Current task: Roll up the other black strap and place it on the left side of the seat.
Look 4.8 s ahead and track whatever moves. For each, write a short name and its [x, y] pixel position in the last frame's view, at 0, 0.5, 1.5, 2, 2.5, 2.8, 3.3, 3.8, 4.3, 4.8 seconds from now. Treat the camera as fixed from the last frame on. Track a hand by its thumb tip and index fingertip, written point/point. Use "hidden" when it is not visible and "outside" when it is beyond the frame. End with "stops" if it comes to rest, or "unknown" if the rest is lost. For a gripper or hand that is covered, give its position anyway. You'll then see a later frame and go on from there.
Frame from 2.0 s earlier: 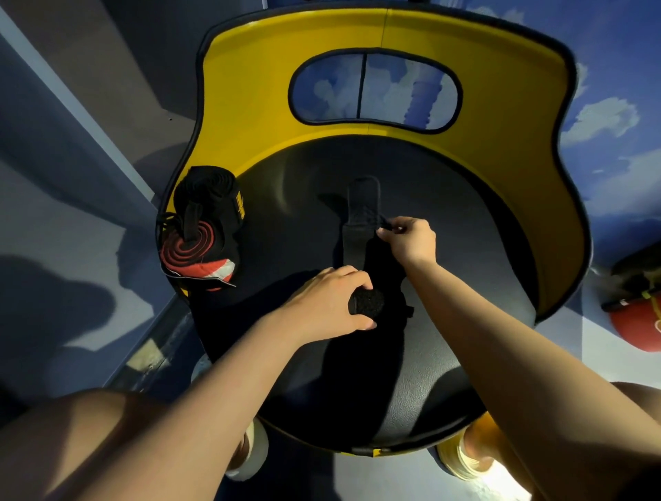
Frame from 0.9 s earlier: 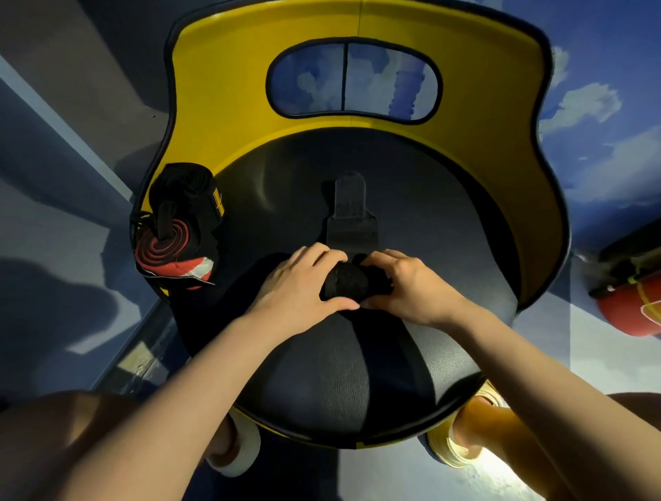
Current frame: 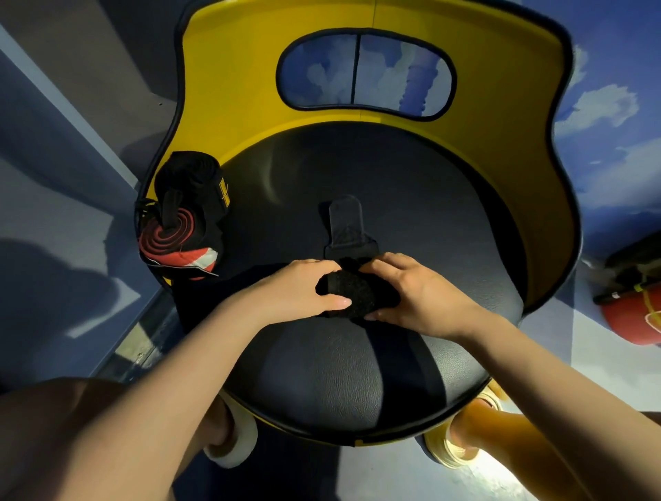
black rolled strap: [353, 290] [355, 290] [356, 285] [354, 293] [355, 287] [352, 296] [346, 276] [332, 247] [281, 230] [249, 213]
left hand: [350, 298]/[346, 267] [354, 313]/[358, 265] [353, 306]/[359, 256] [354, 312]/[353, 258] [351, 312]/[350, 254] [351, 316]/[347, 258] [345, 305]/[346, 251] [320, 274]/[314, 217] [284, 257]/[281, 196] [240, 228]/[237, 178]
right hand: [364, 316]/[355, 263] [361, 308]/[353, 269] [354, 303]/[348, 268] [358, 321]/[347, 267] [350, 312]/[348, 253] [360, 322]/[348, 265] [352, 310]/[342, 251] [336, 281]/[341, 237] [276, 273]/[288, 214] [233, 244]/[249, 207]

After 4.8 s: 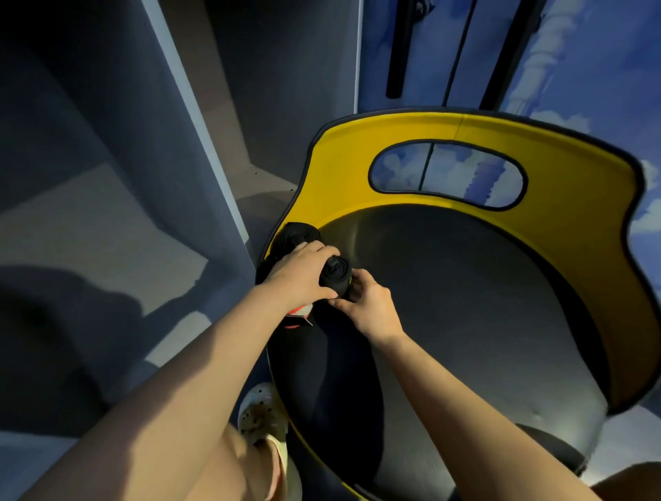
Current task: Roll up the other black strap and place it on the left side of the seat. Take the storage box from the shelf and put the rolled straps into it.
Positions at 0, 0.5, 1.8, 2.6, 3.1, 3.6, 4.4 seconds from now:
black rolled strap: [337, 276] [339, 279] [360, 263] stops
clear plastic storage box: hidden hidden hidden outside outside outside [467, 137]
left hand: [338, 290]/[339, 249] [335, 288]/[333, 240] outside outside outside outside [384, 123]/[403, 86]
right hand: [329, 303]/[343, 273] [339, 308]/[355, 269] outside outside outside outside [563, 147]/[536, 141]

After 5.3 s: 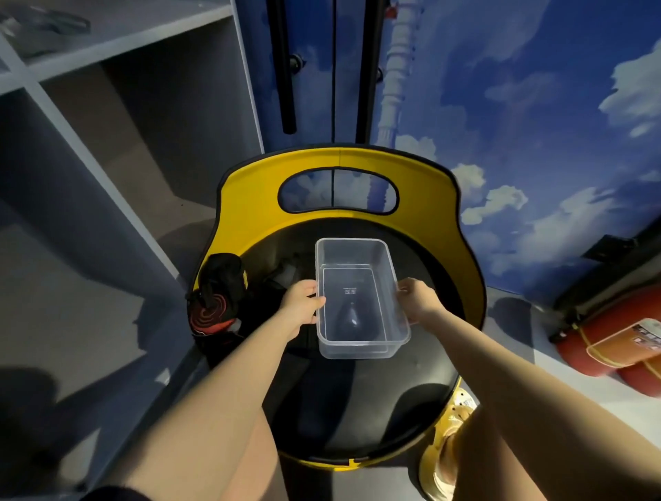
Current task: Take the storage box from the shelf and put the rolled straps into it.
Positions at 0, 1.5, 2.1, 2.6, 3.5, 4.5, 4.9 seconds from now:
black rolled strap: [281, 280] [290, 239] [354, 257] [353, 265] [356, 260] stops
red and black rolled strap: [212, 314] [212, 314] [212, 314] [212, 314] [214, 315] [236, 308] [315, 273]
left hand: [323, 300]/[318, 282] [300, 248]/[277, 227] [346, 266]/[341, 239] [346, 272]/[340, 248] [195, 316]/[187, 285] [220, 338]/[220, 298] [307, 294]/[297, 256]
right hand: [396, 292]/[392, 292] [310, 255]/[320, 248] [353, 268]/[360, 248] [352, 278]/[361, 259] [240, 335]/[249, 299] [232, 338]/[246, 297] [306, 301]/[323, 261]

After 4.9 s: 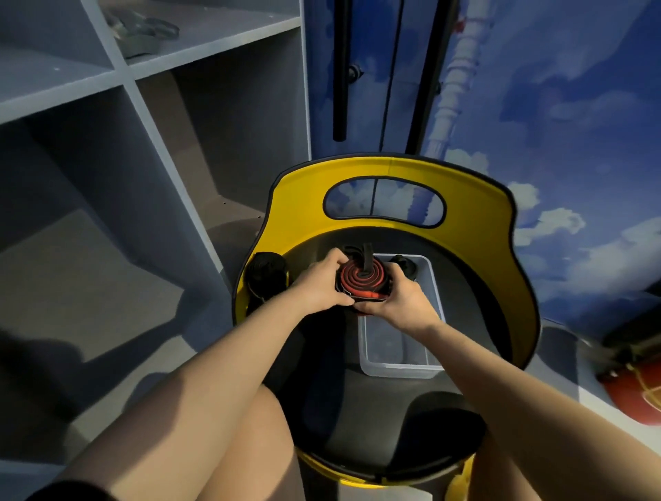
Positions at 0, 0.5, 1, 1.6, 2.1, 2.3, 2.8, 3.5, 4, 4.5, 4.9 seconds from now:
red and black rolled strap: [364, 280] [398, 301] [397, 304] [394, 295] stops
black rolled strap: [265, 276] [265, 276] [265, 276] [267, 276] [268, 275] [270, 276] [317, 283] [402, 333] [400, 326] [401, 322] [397, 319]
left hand: [354, 300]/[346, 261] [390, 319]/[381, 284] [388, 320]/[383, 288] [255, 300]/[242, 287] [276, 301]/[253, 286] [274, 299]/[255, 285] [317, 306]/[300, 284] [400, 346]/[381, 332] [396, 337]/[372, 306] [403, 340]/[375, 313] [382, 339]/[374, 315]
right hand: [354, 307]/[372, 268] [394, 325]/[405, 294] [391, 331]/[407, 292] [288, 299]/[309, 261] [267, 295]/[278, 253] [268, 297]/[277, 258] [329, 304]/[321, 273] [418, 346]/[408, 315] [413, 339]/[408, 301] [401, 348]/[407, 304] [401, 343]/[404, 293]

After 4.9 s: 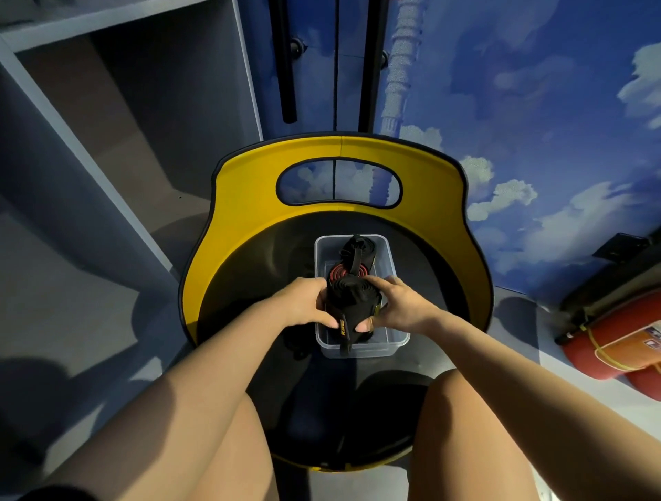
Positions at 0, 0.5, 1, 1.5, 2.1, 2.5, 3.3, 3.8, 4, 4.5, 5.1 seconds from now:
black rolled strap: [352, 304] [351, 304] [353, 310] [357, 320] stops
left hand: [336, 325]/[327, 301] [345, 325]/[337, 288] [322, 329]/[334, 286] [349, 340]/[337, 301] [355, 317]/[346, 276] [342, 309]/[331, 270] [162, 224]/[141, 168] outside outside outside outside
right hand: [356, 328]/[358, 276] [339, 326]/[358, 285] [354, 340]/[357, 283] [360, 340]/[352, 292] [364, 319]/[360, 282] [371, 311]/[367, 277] [237, 211]/[234, 160] outside outside outside outside

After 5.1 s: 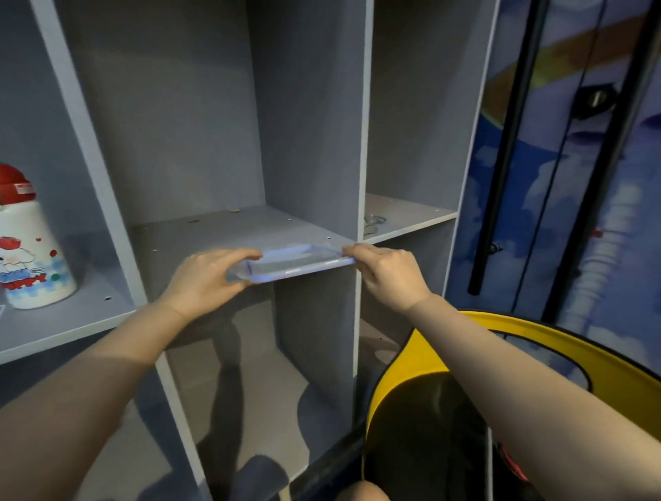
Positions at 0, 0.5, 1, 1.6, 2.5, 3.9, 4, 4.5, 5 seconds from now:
black rolled strap: [546, 441] [546, 441] [546, 441] [546, 441] [546, 441] [546, 441] [546, 441] [552, 450] [558, 459]
red and black rolled strap: [513, 464] [513, 464] [513, 464] [513, 464] [513, 464] [513, 464] [513, 464] [516, 461] [517, 443]
black rolled strap: outside outside outside outside outside outside outside [505, 500] [490, 444]
clear plastic storage box: [506, 470] [506, 470] [506, 470] [506, 470] [506, 470] [539, 489] [540, 488] [526, 481] [516, 456]
clear lid with blue rim: [294, 262] [434, 262] [536, 358] [536, 476] [533, 494] [529, 491] [531, 491] [516, 487] [506, 457]
left hand: [246, 282]/[258, 256] [400, 266]/[401, 260] [503, 327]/[508, 333] [523, 456]/[491, 402] [518, 477]/[489, 421] [541, 490]/[507, 434] outside/[508, 438] [513, 496]/[515, 437] [475, 433]/[456, 394]
right hand: [357, 262]/[344, 254] [520, 271]/[515, 260] [603, 354]/[629, 336] [577, 460]/[599, 472] [575, 481]/[582, 494] [573, 485]/[582, 470] [568, 477]/[580, 450] [553, 465]/[571, 435] [542, 459]/[581, 474]

